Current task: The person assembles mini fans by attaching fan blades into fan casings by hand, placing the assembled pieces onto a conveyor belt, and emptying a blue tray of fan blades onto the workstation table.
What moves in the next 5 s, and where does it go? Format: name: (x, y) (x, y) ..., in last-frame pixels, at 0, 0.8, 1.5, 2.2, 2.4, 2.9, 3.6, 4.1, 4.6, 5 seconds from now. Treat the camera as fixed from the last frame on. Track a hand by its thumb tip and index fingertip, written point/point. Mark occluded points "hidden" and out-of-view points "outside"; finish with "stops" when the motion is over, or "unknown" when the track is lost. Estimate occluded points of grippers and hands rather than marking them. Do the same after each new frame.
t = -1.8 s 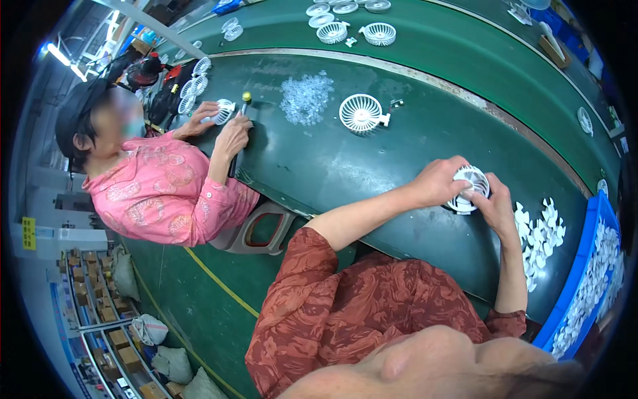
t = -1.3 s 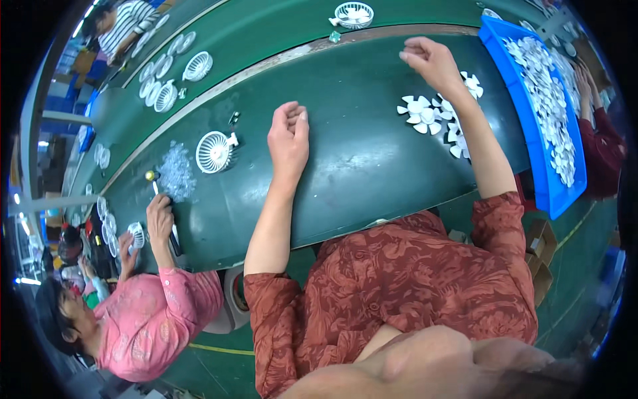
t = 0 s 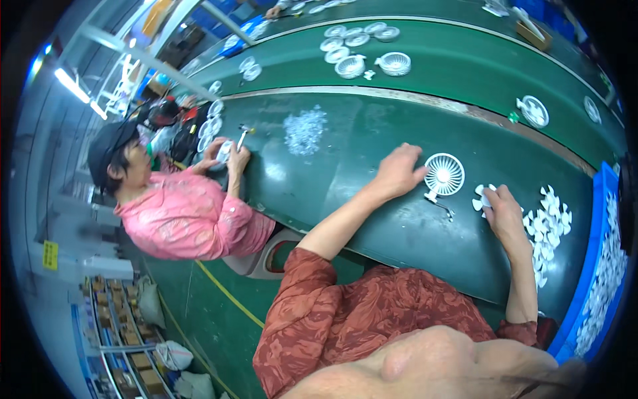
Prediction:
white fan casing: (444, 175) (472, 193) (460, 183) (458, 190) (480, 149) (592, 155) stops
white fan blade: (486, 200) (491, 185) (458, 187) (457, 192) (476, 148) (523, 96) (523, 96) (523, 96) hidden hidden
white fan casing: (395, 64) (395, 64) (395, 64) (395, 64) (395, 64) (395, 64) (453, 121) (434, 149) (428, 111) (460, 168)
white fan blade: hidden hidden (518, 221) (518, 221) (518, 221) (518, 221) (518, 221) (514, 218) (486, 210) (489, 207)
white fan casing: (350, 66) (350, 66) (350, 66) (350, 66) (350, 66) (405, 67) (413, 105) (420, 157) stops
left hand: (425, 169)/(420, 158) (464, 185)/(459, 174) (451, 169)/(458, 181) (456, 184)/(454, 180) (453, 170)/(449, 157) (411, 88)/(414, 77) (412, 121)/(419, 118) (428, 132)/(435, 128) (413, 109)/(420, 108) (440, 153)/(445, 156)
right hand: (490, 210)/(488, 194) (489, 197)/(497, 181) (461, 203)/(466, 188) (461, 191)/(470, 186) (487, 152)/(490, 153) (455, 207)/(456, 195) (454, 206)/(454, 196) (511, 226)/(512, 217) (486, 217)/(488, 208) (489, 220)/(493, 203)

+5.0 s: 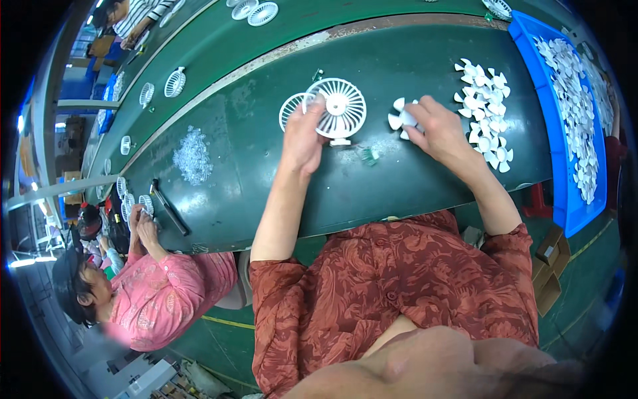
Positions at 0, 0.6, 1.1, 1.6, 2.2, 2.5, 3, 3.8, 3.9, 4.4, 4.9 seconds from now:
white fan casing: (336, 108) (330, 129) (350, 133) outside stops
white fan blade: (406, 119) (354, 125) (364, 132) outside outside outside hidden hidden hidden hidden hidden
white fan casing: (298, 114) (298, 114) (298, 114) (298, 114) (312, 121) (321, 118) (335, 124) (339, 122) (344, 121) (356, 124) (351, 122)
white fan blade: hidden hidden hidden hidden (429, 118) (429, 118) (425, 103) (404, 118) (404, 120) (349, 121) (345, 120)
left hand: (319, 98)/(328, 97) (347, 117)/(354, 117) (361, 128)/(356, 120) (273, 108)/(265, 100) (292, 112)/(291, 111) (302, 108)/(306, 107) (319, 110)/(330, 112) (322, 108)/(337, 111) (327, 110)/(340, 113) (334, 111)/(351, 114) (348, 119)/(348, 111)
right hand: (414, 130)/(408, 112) (366, 138)/(358, 119) (373, 135)/(379, 120) (442, 51)/(448, 40) (439, 112)/(448, 90) (428, 108)/(429, 84) (434, 99)/(431, 86) (418, 123)/(419, 107) (413, 130)/(414, 113) (366, 136)/(365, 117) (359, 132)/(356, 119)

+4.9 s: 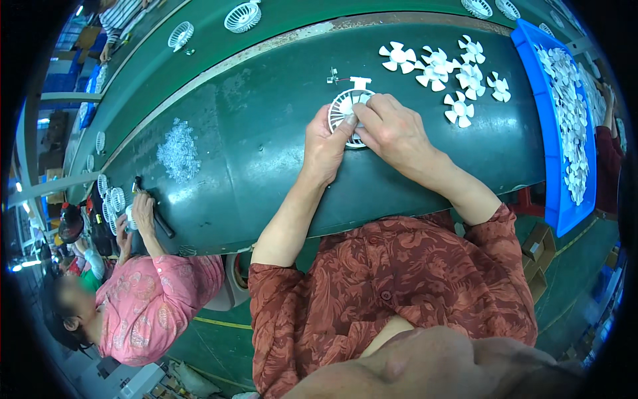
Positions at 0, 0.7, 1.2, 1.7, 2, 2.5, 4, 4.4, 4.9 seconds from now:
white fan casing: (355, 118) (358, 120) (355, 116) (359, 116) (359, 118) (356, 118) outside stops
white fan blade: (357, 116) (358, 119) (356, 114) (357, 114) (360, 116) (355, 116) outside stops
white fan casing: (242, 17) (242, 17) (242, 17) (242, 17) (242, 17) (242, 17) (242, 17) outside (310, 102)
white fan casing: (180, 35) (180, 35) (180, 35) (180, 35) (180, 35) (180, 35) outside outside (267, 102)
left hand: (354, 115)/(353, 107) (358, 120)/(351, 109) (355, 115)/(353, 109) (353, 114)/(350, 104) (356, 115)/(352, 108) (352, 114)/(349, 105) (261, 5)/outside outside (278, 110)/(286, 98)
right hand: (364, 129)/(363, 115) (369, 128)/(369, 119) (365, 126)/(365, 117) (375, 118)/(382, 91) (363, 128)/(366, 117) (363, 131)/(361, 114) (385, 128)/(382, 118) (383, 131)/(378, 123) (402, 91)/(398, 81)

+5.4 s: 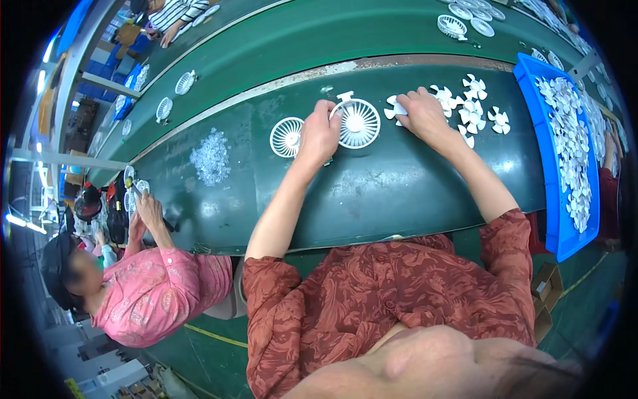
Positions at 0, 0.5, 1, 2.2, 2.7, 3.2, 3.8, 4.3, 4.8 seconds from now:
white fan casing: (355, 124) (360, 136) (362, 140) (374, 132) (360, 151) (363, 148) (365, 144) stops
white fan blade: (400, 110) (379, 131) (361, 138) (374, 131) (360, 150) (363, 146) (365, 142) stops
left hand: (339, 114)/(333, 112) (341, 123)/(358, 125) (356, 136)/(358, 130) (371, 134)/(363, 125) (355, 151)/(349, 143) (359, 151)/(353, 141) (361, 141)/(358, 134) stops
right hand: (401, 117)/(405, 106) (385, 145)/(385, 127) (366, 151)/(363, 135) (516, 123)/(542, 83) (520, 80)/(536, 37) unknown

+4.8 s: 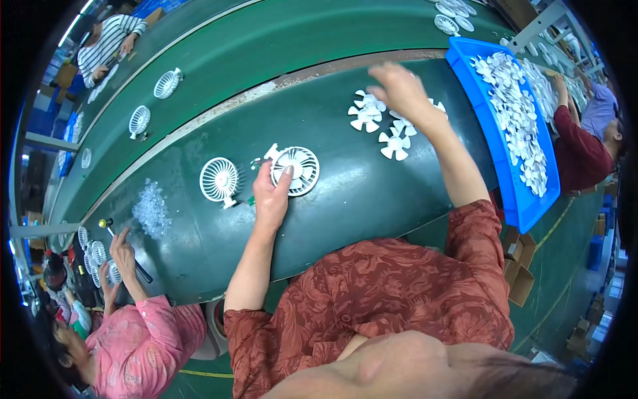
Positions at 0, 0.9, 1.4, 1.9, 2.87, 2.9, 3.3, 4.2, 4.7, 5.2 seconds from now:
white fan casing: (295, 171) (300, 168) (290, 73) (360, 18) stops
white fan blade: (295, 170) (279, 173) (289, 65) (374, 21) stops
white fan casing: (219, 180) (219, 180) (219, 180) (219, 180) (206, 190) (208, 190) (239, 187) (258, 198) (282, 192) (321, 52)
white fan blade: (365, 118) (365, 118) (365, 118) (365, 118) (284, 195) (286, 197) (294, 203) (243, 215) (281, 194) (321, 51)
white fan casing: (167, 84) (167, 84) (167, 84) (167, 84) (167, 84) (167, 84) (167, 84) (167, 84) (167, 84) (202, 140)
white fan blade: (370, 103) (370, 103) (370, 103) (370, 103) (370, 103) (370, 103) (370, 103) (370, 103) (370, 103) (346, 115)
white fan casing: (140, 120) (140, 120) (140, 120) (162, 105) (180, 182) stops
left hand: (288, 169)/(285, 163) (287, 168)/(287, 161) (279, 69)/(293, 74) (183, 93)/(175, 91) (216, 168)/(206, 165) (220, 170)/(209, 166) (241, 159)/(237, 158) (275, 167)/(280, 160) (285, 172)/(282, 166) (231, 151)/(215, 137)
right hand: (372, 90)/(372, 73) (348, 152)/(343, 143) (331, 189)/(317, 175) (343, 183)/(329, 169) (336, 169)/(324, 156) (334, 169)/(322, 156) (324, 175)/(318, 162) (288, 183)/(284, 170) (296, 180)/(306, 166) (342, 121)/(338, 101)

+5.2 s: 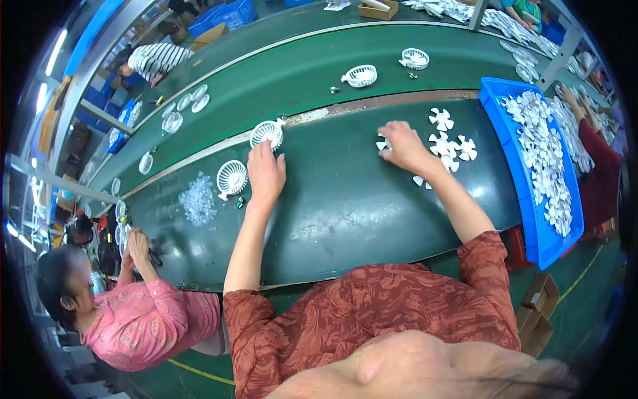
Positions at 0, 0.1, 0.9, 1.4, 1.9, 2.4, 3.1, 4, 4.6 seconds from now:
white fan casing: (266, 137) (270, 137) (327, 174) (327, 178) (332, 187) (375, 76) stops
white fan blade: (390, 144) (394, 144) (379, 164) (326, 178) (332, 186) (375, 75) stops
white fan casing: (232, 178) (232, 178) (232, 178) (232, 178) (232, 178) (232, 178) (335, 172) (326, 179) (325, 173)
white fan blade: hidden hidden hidden hidden hidden (445, 144) (377, 147) (374, 158) (380, 161)
left hand: (285, 158)/(273, 142) (293, 160)/(284, 146) (315, 163)/(315, 165) (315, 168)/(330, 170) (336, 183)/(335, 177) (279, 168)/(264, 152) (330, 167)/(323, 156) (314, 166)/(321, 171) (310, 162)/(323, 167)
right hand: (385, 149)/(384, 131) (390, 155)/(387, 140) (383, 170)/(384, 158) (343, 188)/(340, 175) (347, 187)/(352, 173) (360, 119)/(364, 113) (387, 139)/(387, 137) (384, 150)/(387, 143) (382, 165)/(386, 155)

